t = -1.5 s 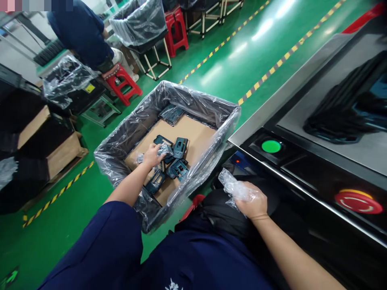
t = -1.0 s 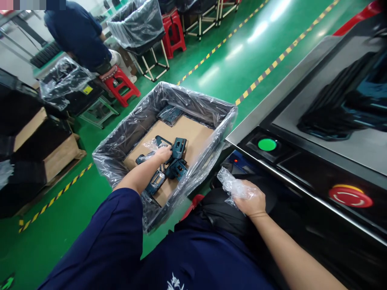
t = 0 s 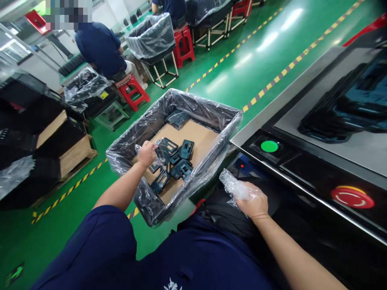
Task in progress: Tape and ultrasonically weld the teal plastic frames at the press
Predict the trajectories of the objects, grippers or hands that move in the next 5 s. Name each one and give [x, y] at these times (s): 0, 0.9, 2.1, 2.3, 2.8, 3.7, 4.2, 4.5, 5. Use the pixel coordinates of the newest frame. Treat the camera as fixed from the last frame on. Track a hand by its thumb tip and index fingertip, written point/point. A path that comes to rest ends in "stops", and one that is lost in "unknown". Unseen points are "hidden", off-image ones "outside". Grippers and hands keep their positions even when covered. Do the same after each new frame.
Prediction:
bunch of clear plastic bags: [157, 155] [158, 156] [148, 151] [148, 151] [165, 150] [153, 173] [146, 175] [147, 174] [151, 178]
left hand: [154, 147]/[156, 149] [157, 147]/[157, 149] [165, 147]/[167, 148] [167, 146]/[167, 148] [166, 143]/[165, 145] [147, 161]/[150, 161] [166, 186]/[163, 181] [164, 182]/[162, 179] [157, 164]/[155, 166]

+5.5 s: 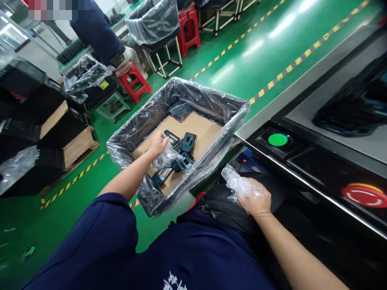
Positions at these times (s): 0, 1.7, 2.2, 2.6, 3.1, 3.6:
bunch of clear plastic bags: [164, 157] hidden hidden [154, 161] [158, 145] [156, 144]
bagged teal plastic frames: [180, 111] hidden hidden [164, 147] [173, 146] [169, 149]
right hand: [238, 187]/[238, 180] [241, 177]/[237, 173] [237, 180]/[236, 175] [235, 183]/[235, 177] [237, 184]/[236, 178] [239, 185]/[238, 178]

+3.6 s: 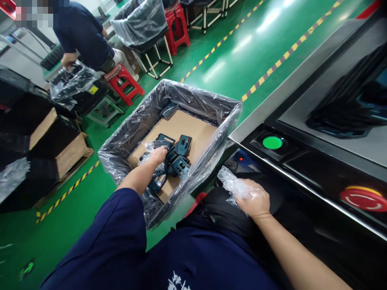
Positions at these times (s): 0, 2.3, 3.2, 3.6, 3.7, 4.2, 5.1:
bunch of clear plastic bags: [150, 150] [149, 155] [154, 151] [155, 150] [154, 150] [139, 152] [143, 143]
left hand: [169, 156]/[167, 153] [144, 140]/[142, 143] unknown

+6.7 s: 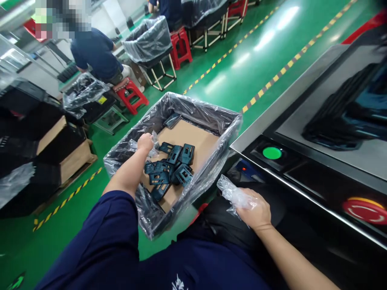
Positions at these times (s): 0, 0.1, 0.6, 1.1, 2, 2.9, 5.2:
crumpled wad of clear plastic bags: [233, 195] [234, 195] [244, 199] [255, 232] [240, 219] [248, 220] [242, 186]
bunch of clear plastic bags: [152, 145] [151, 145] [160, 188] [230, 245] hidden hidden hidden
left hand: [152, 137]/[152, 138] [150, 136]/[150, 137] [174, 175]/[174, 176] [262, 218]/[250, 215] unknown
right hand: [238, 198]/[235, 192] [238, 199]/[235, 193] [236, 200]/[238, 185] [228, 241]/[225, 213] [234, 216]/[234, 196] [255, 202]/[242, 198] [240, 184]/[238, 176]

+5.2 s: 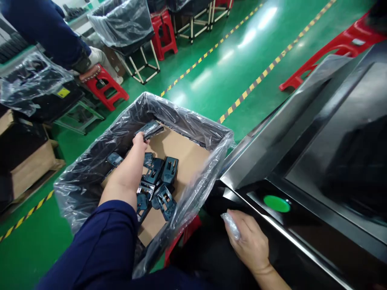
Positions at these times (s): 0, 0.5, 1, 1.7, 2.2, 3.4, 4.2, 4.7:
bagged teal plastic frames: [151, 130] [133, 200] [135, 225] [130, 232] [130, 243] outside stops
clear plastic sleeves: hidden hidden hidden [127, 189] [127, 188] [132, 193] [109, 190] [109, 194]
left hand: [145, 132]/[144, 132] [126, 184]/[129, 185] [141, 202]/[143, 183] [152, 194]/[152, 194] [148, 192]/[151, 193] [143, 207]/[148, 205] [96, 182]/[95, 176] [144, 182]/[140, 174]
right hand: [228, 220]/[226, 211] [223, 226]/[223, 215] [228, 230]/[228, 218] [226, 230]/[227, 219] [227, 231]/[228, 220] [225, 230]/[226, 219] stops

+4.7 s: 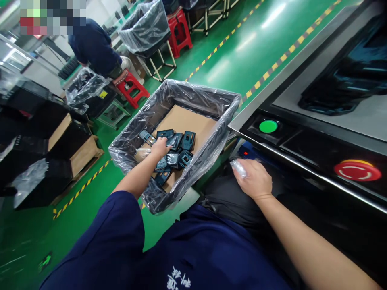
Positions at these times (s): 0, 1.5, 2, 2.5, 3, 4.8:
clear plastic sleeves: [146, 152] [154, 154] [154, 153] [166, 151] [165, 147] hidden
left hand: [170, 146]/[167, 140] [173, 162]/[174, 159] [177, 160]/[176, 157] [163, 142]/[163, 143] [161, 141]/[161, 142] unknown

